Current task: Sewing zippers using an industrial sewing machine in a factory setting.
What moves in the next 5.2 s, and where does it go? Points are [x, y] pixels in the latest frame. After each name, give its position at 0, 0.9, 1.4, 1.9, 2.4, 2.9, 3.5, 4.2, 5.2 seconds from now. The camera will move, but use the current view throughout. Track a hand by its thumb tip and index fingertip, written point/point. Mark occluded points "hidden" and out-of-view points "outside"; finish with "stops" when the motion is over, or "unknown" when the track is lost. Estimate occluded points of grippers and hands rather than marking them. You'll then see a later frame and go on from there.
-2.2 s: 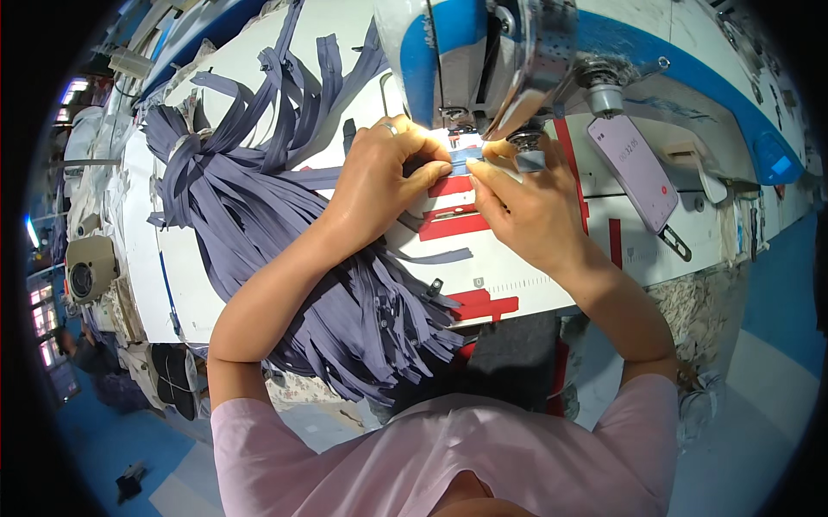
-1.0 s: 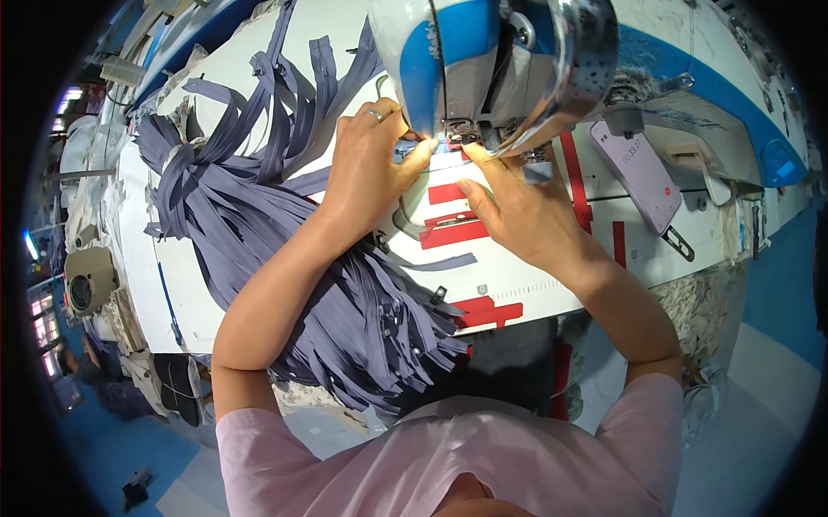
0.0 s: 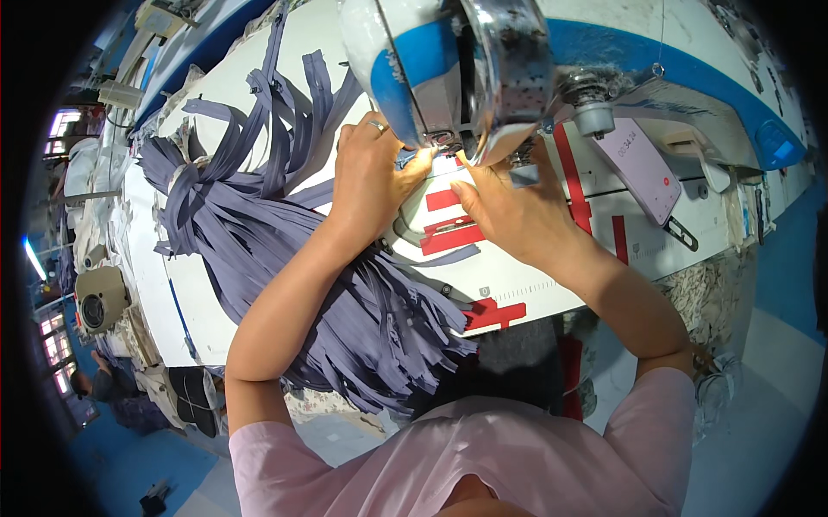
grey-purple zipper: [405, 158] [410, 154] [409, 153] [420, 156] [281, 132] hidden hidden hidden hidden
grey-purple zipper: hidden hidden hidden hidden hidden [423, 207] [410, 169] [436, 178] [429, 169]
grey-purple zipper: hidden hidden hidden hidden hidden [414, 237] [425, 216] stops
left hand: [420, 163]/[414, 146] [426, 153]/[419, 140] [424, 154]/[412, 143] [414, 168]/[397, 150] [279, 64]/[241, 41] [405, 212]/[397, 203] [411, 172]/[398, 158] [403, 180]/[398, 169] [414, 183]/[391, 173]
right hand: [462, 186]/[471, 164] [466, 186]/[476, 165] [464, 190]/[475, 165] [477, 181]/[482, 165] [485, 172]/[492, 169] [488, 169]/[492, 156] [456, 207]/[457, 171] [499, 178]/[490, 170] [470, 182]/[480, 173]

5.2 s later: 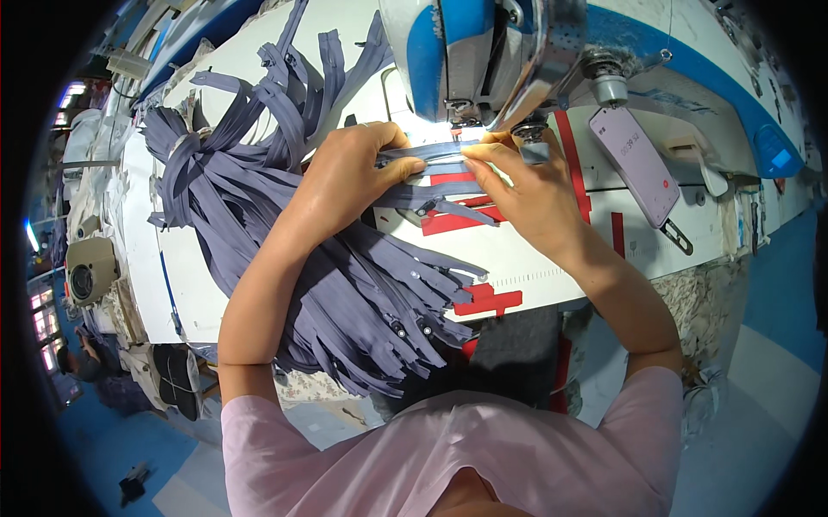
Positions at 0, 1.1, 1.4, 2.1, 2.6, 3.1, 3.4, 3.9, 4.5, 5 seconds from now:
grey-purple zipper: [433, 153] [461, 150] [450, 144] [414, 142] stops
left hand: [418, 165]/[395, 154] [444, 161]/[438, 152] [435, 148]/[424, 139] [430, 143]/[412, 135] [429, 145]/[410, 130] [429, 139]/[417, 123] [424, 143]/[418, 121] stops
right hand: [474, 169]/[484, 160] [490, 167]/[495, 159] [477, 153]/[480, 138] [481, 158]/[476, 122] [483, 156]/[475, 114] [481, 159]/[476, 117] [477, 158]/[471, 121] [481, 154]/[477, 121] [488, 153]/[484, 135] [492, 148]/[485, 126]

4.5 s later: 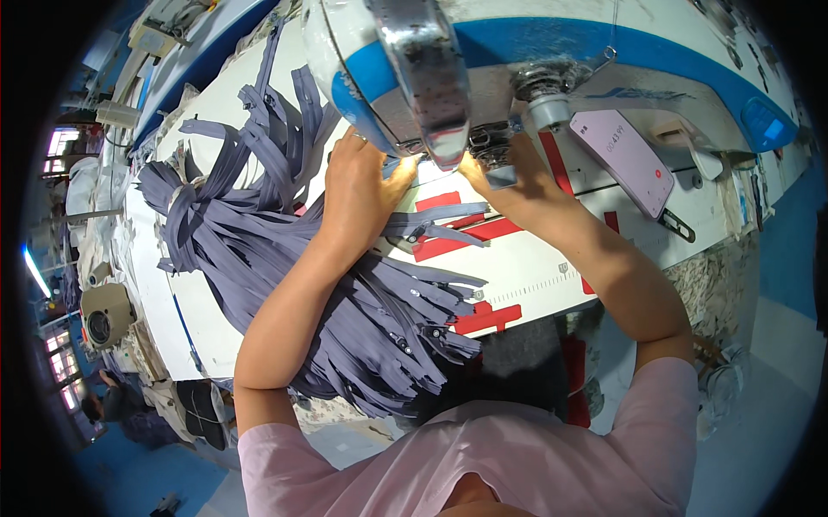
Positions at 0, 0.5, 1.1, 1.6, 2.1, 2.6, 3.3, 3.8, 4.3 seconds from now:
grey-purple zipper: [391, 167] [392, 166] [393, 166] [412, 164] [407, 162] hidden hidden hidden hidden
grey-purple zipper: [411, 222] [411, 222] [411, 222] [411, 222] [411, 222] [430, 220] [441, 178] [442, 166] [429, 163]
left hand: [408, 168]/[398, 150] [406, 169]/[401, 147] [406, 169]/[401, 147] [396, 174]/[382, 167] [388, 173]/[378, 167] [423, 233]/[418, 210] [425, 187]/[421, 179] [424, 179]/[425, 164] [417, 163]/[398, 159]
right hand: [471, 170]/[464, 152] [474, 164]/[464, 143] [475, 167]/[467, 148] [478, 174]/[464, 151] [474, 176]/[468, 156] [456, 218]/[464, 188] [470, 178]/[467, 164] [461, 185]/[463, 179] [456, 159]/[457, 143]

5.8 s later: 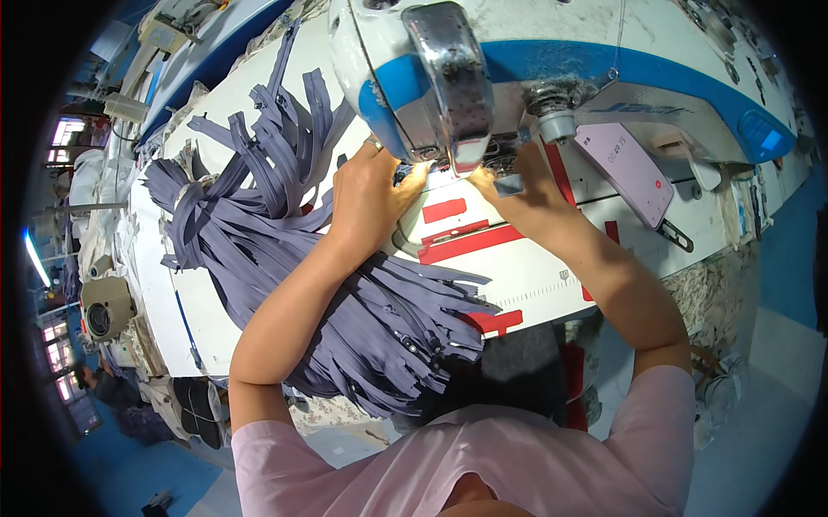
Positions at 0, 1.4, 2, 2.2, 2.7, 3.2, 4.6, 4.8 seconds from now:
grey-purple zipper: [404, 171] [406, 168] [411, 166] [281, 109] hidden hidden hidden hidden
grey-purple zipper: hidden hidden hidden hidden [435, 241] [434, 192] [444, 186] [446, 185]
left hand: [420, 176]/[402, 163] [420, 170]/[410, 159] [392, 177]/[375, 171] [309, 113]/[286, 105] [428, 243]/[416, 234] [421, 197]/[410, 180] [435, 196]/[430, 183] [431, 191]/[425, 182]
right hand: [478, 165]/[460, 144] [477, 169]/[462, 151] [482, 170]/[484, 156] [492, 170]/[498, 160] [476, 177]/[480, 166] [456, 204]/[446, 180] [458, 190]/[457, 182] [462, 188]/[466, 180]

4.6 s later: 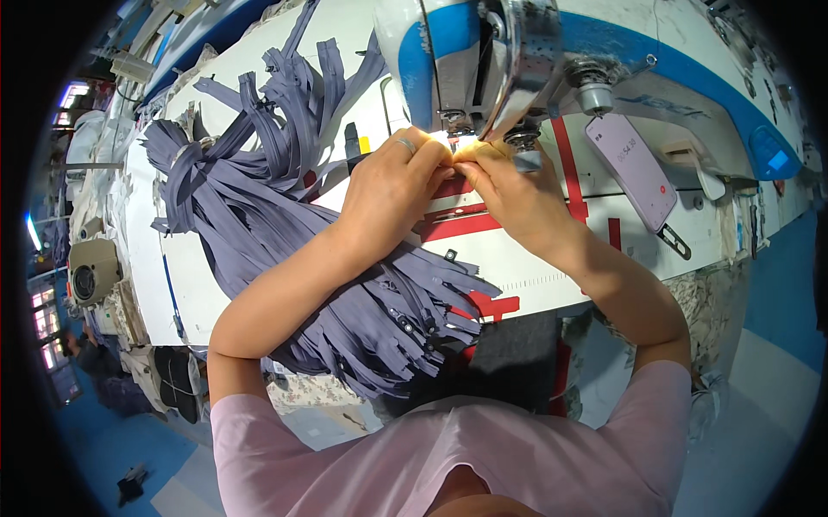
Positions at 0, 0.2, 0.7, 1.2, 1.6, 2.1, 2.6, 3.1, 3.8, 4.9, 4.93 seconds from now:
grey-purple zipper: [453, 165] [455, 165] [456, 159] [446, 150] [423, 145] [411, 148] [408, 148] [405, 147] [408, 149] [378, 127] [339, 105]
left hand: [443, 174]/[440, 161] [439, 169]/[435, 159] [437, 166]/[431, 156] [429, 155]/[411, 149] [423, 150]/[411, 135] [419, 154]/[409, 132] [420, 155]/[407, 133] [420, 150]/[410, 130] [421, 155]/[411, 136] [369, 132]/[354, 122] [348, 113]/[332, 105]
right hand: [466, 171]/[466, 163] [470, 170]/[475, 163] [481, 169]/[483, 158] [480, 159]/[476, 145] [483, 165]/[478, 150] [483, 161]/[480, 148] [484, 150]/[478, 129] [491, 156]/[484, 139] [487, 151]/[479, 140] [493, 151]/[494, 130] [497, 151]/[500, 134]

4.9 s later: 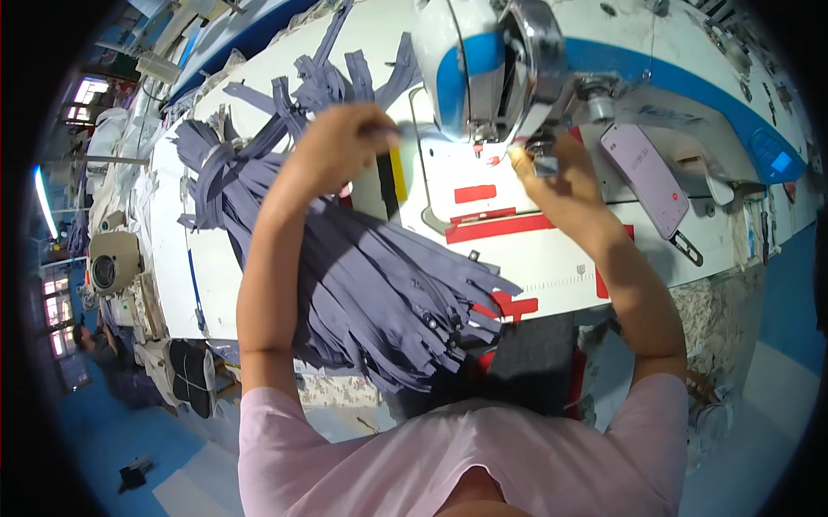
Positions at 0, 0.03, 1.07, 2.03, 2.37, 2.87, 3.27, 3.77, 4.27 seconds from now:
grey-purple zipper: [404, 132] [365, 110] hidden hidden hidden hidden hidden hidden hidden
grey-purple zipper: hidden hidden [447, 190] [482, 175] [471, 168] [481, 164] [480, 163] [472, 155] [473, 152]
left hand: [394, 136]/[380, 127] [375, 117]/[359, 109] [443, 169]/[436, 179] [455, 179]/[452, 171] [452, 173]/[448, 165] [460, 171]/[459, 161] [461, 169]/[456, 161] [459, 155]/[449, 148] [460, 156]/[444, 149]
right hand: [514, 156]/[514, 136] [517, 157]/[520, 140] [484, 193]/[474, 167] [506, 173]/[510, 161] [495, 172]/[512, 164] [508, 181]/[499, 158] [503, 178]/[508, 161] [493, 163]/[500, 152] [494, 164]/[496, 153]

